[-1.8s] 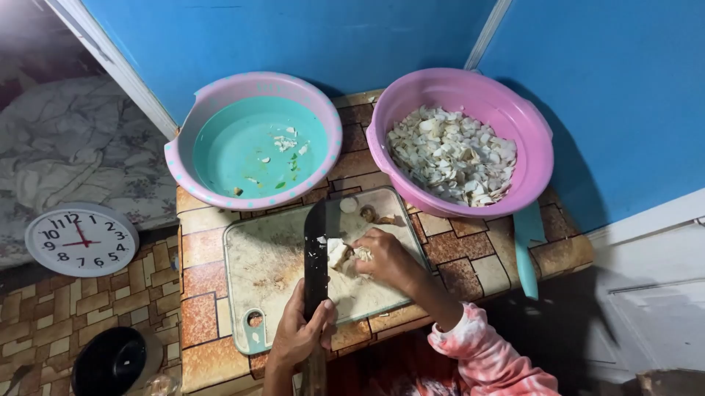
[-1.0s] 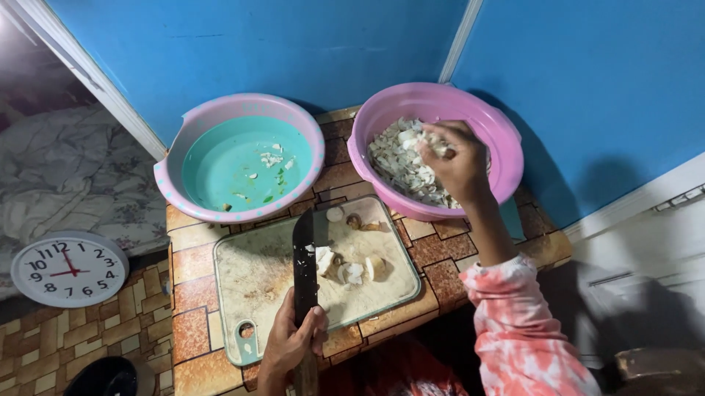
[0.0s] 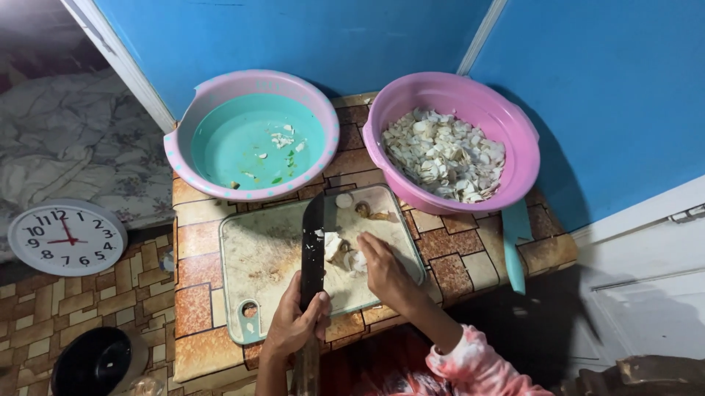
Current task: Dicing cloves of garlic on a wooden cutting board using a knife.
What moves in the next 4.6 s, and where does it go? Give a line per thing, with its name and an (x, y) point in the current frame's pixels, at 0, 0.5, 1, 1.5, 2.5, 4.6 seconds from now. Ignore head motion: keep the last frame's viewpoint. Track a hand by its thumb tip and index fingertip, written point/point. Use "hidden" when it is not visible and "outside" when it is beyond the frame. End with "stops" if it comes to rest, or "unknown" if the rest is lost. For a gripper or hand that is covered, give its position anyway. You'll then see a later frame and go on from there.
small bunch of garlic slices: (356, 261) (352, 264) (360, 270) (364, 281) (447, 170) hidden
right hand: (377, 260)/(360, 234) (361, 264)/(352, 252) (350, 270)/(349, 260) (358, 282)/(353, 276) (442, 172)/(440, 154) unknown

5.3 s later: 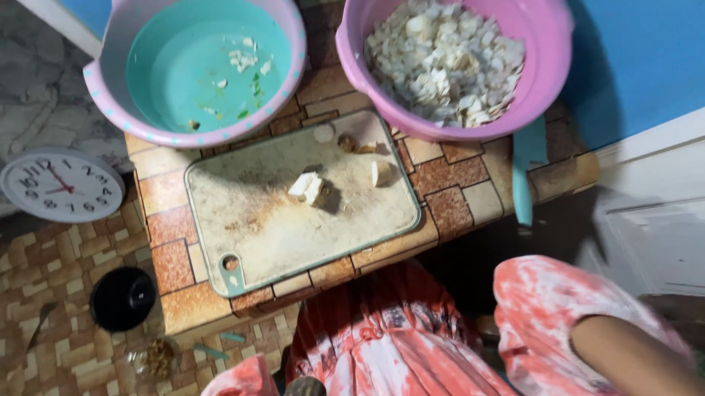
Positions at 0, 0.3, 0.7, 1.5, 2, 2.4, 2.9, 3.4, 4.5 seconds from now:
large black-bladed knife: hidden (264, 273) (329, 262) (354, 243) (353, 234) (356, 226) (354, 246) (352, 225) (357, 233)
pale garlic chunk: (381, 173) (381, 173) (377, 178) (366, 188) (367, 182) (376, 190) (371, 195) (374, 189) (378, 186)

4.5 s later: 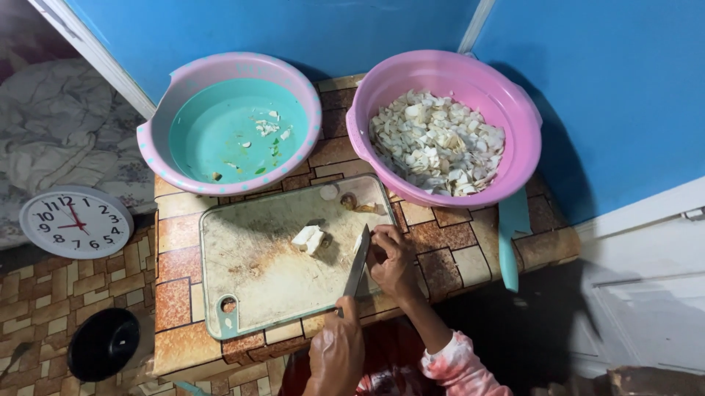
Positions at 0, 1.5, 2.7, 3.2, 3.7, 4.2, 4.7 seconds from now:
left hand: (347, 323)/(340, 305) (335, 334)/(344, 322) (338, 347)/(338, 311) (339, 325)/(343, 307) (339, 347)/(339, 320) (335, 325)/(342, 301) (338, 351)/(340, 323)

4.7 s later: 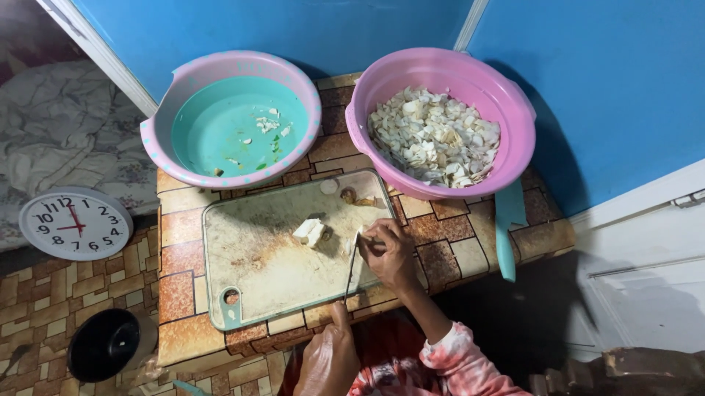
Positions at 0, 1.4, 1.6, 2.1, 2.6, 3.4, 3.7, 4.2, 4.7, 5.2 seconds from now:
large black-bladed knife: (347, 291) (346, 278) (346, 273) (348, 287) (346, 281) (347, 274) (343, 284) (348, 288) (348, 272) (347, 290)
left hand: (338, 340)/(339, 313) (337, 314)/(344, 304) (337, 318)/(343, 300) (341, 336)/(343, 311) (335, 324)/(345, 310) (339, 310)/(344, 303) (331, 327)/(342, 314) (339, 334)/(338, 303) (341, 306)/(346, 300) (337, 339)/(340, 311)

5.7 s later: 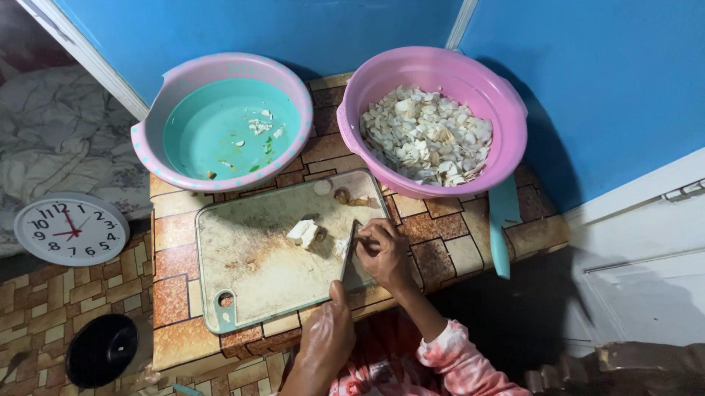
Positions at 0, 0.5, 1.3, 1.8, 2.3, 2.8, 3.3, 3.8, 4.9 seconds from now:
large black-bladed knife: (343, 275) (339, 289) (337, 286) (342, 284) (341, 277) (343, 287) (344, 273) (343, 286) (342, 286)
left hand: (336, 312)/(338, 296) (328, 337)/(337, 321) (326, 329)/(335, 314) (331, 333)/(337, 309) (328, 319)/(337, 302) (332, 338)/(339, 316) (335, 313)/(338, 296) (331, 337)/(336, 309) (333, 331)/(340, 316)

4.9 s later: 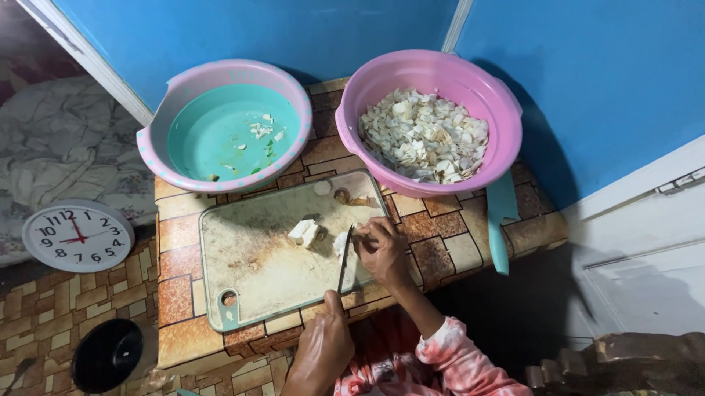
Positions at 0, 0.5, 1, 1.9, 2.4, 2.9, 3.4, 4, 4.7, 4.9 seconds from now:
left hand: (332, 328)/(339, 313) (337, 317)/(343, 302) (330, 325)/(340, 311) (339, 313)/(341, 296) (332, 335)/(340, 320) (338, 314)/(346, 303) (329, 328)/(337, 313) (333, 329)/(343, 308) (335, 325)/(343, 309) (337, 333)/(340, 302)

